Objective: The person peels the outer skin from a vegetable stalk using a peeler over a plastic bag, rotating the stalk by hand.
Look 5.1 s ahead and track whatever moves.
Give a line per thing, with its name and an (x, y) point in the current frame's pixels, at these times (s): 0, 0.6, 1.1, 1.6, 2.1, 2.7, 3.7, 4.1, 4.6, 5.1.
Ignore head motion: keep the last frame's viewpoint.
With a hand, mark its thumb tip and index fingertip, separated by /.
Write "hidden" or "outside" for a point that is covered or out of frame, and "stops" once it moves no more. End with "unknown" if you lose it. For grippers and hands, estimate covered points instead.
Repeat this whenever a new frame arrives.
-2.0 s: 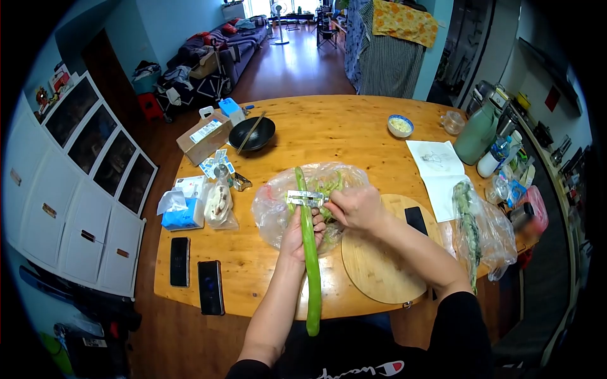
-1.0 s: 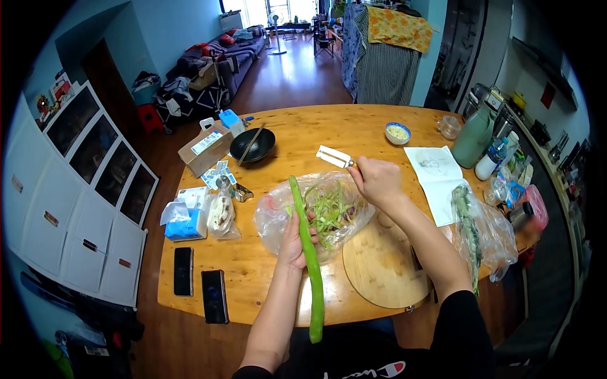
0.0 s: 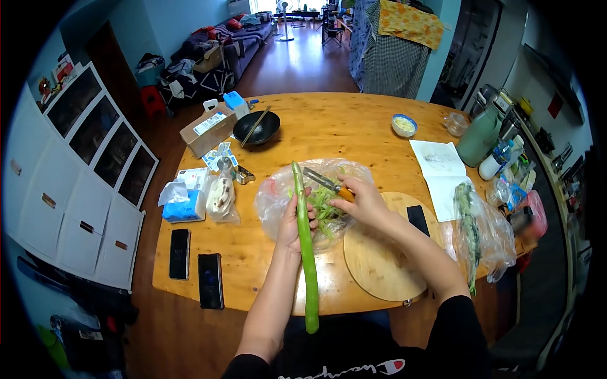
metal peeler with orange handle: (331, 185) (325, 243) (324, 222) (321, 202) (328, 176) (353, 155) (348, 178) (358, 156) (324, 180) (332, 179)
right hand: (332, 200)/(344, 187) (330, 247)/(344, 240) (332, 228)/(343, 222) (326, 206)/(340, 205) (331, 179)/(344, 180) (353, 165)/(367, 166) (350, 183)/(365, 182) (362, 163)/(375, 168) (314, 205)/(315, 194) (333, 194)/(342, 183)

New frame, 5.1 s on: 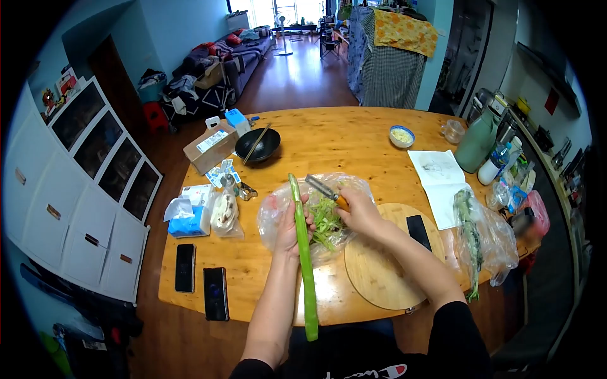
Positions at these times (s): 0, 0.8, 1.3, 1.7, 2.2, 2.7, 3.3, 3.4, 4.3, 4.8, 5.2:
metal peeler with orange handle: (331, 193) (320, 224) (328, 192) (322, 222) (325, 208) (336, 182) (341, 192) (337, 199) (337, 185) (331, 202) (329, 200)
left hand: (291, 200)/(306, 195) (299, 203)/(315, 199) (303, 205)/(319, 208) (299, 203)/(314, 199) (305, 208)/(319, 204) (301, 206)/(316, 201) (302, 205)/(312, 201) (300, 205)/(311, 199) (303, 204)/(314, 205) (300, 204)/(312, 201) (303, 204)/(314, 207)
right hand: (333, 208)/(341, 197) (325, 222)/(339, 220) (334, 196)/(344, 194) (326, 223)/(340, 219) (327, 212)/(342, 211) (339, 187)/(350, 189) (344, 195)/(356, 195) (340, 204)/(351, 204) (338, 187)/(344, 189) (334, 205)/(346, 206) (331, 204)/(342, 206)

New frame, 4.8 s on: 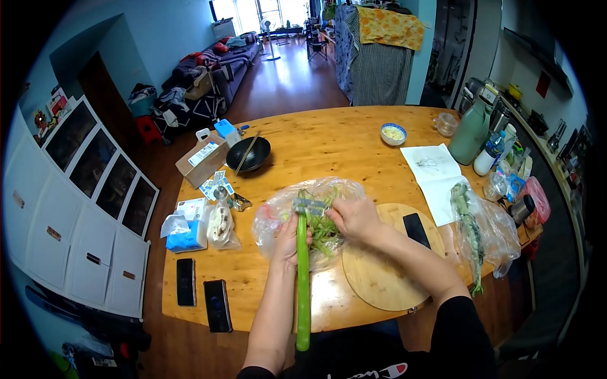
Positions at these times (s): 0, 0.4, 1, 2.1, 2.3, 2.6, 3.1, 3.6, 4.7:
metal peeler with orange handle: (323, 208) (321, 207) (339, 185) (325, 200) (326, 200) (336, 192) (332, 208) (319, 226) (322, 220)
right hand: (327, 212)/(339, 211) (323, 211)/(335, 211) (340, 190)/(349, 191) (326, 204)/(335, 204) (328, 202)/(336, 204) (337, 194)/(345, 197) (334, 209)/(345, 210) (322, 230)/(331, 226) (325, 222)/(334, 220)

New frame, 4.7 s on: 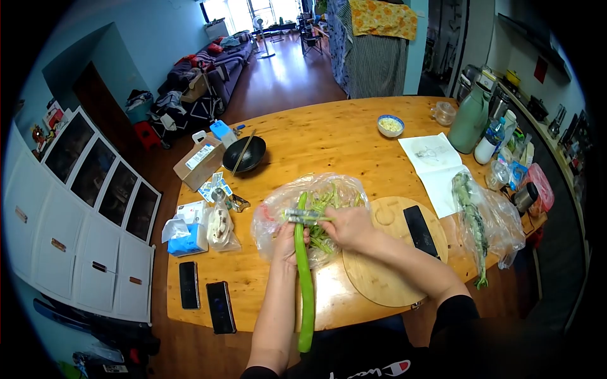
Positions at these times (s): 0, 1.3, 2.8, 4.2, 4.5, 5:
long peeled green vegetable stalk: (303, 270) (299, 273) (301, 275) (300, 277) stops
metal peeler with orange handle: (319, 218) (330, 191) (327, 197) (323, 208) (327, 215) (330, 214)
left hand: (291, 213)/(300, 217) (294, 216)/(303, 213) (302, 218)/(310, 212) (299, 219)/(308, 215) (310, 223)/(315, 223) (306, 223)/(313, 221)
right hand: (322, 220)/(331, 217) (332, 194)/(340, 195) (329, 199)/(337, 198) (327, 210)/(335, 217) (326, 216)/(338, 223) (329, 218)/(341, 223)

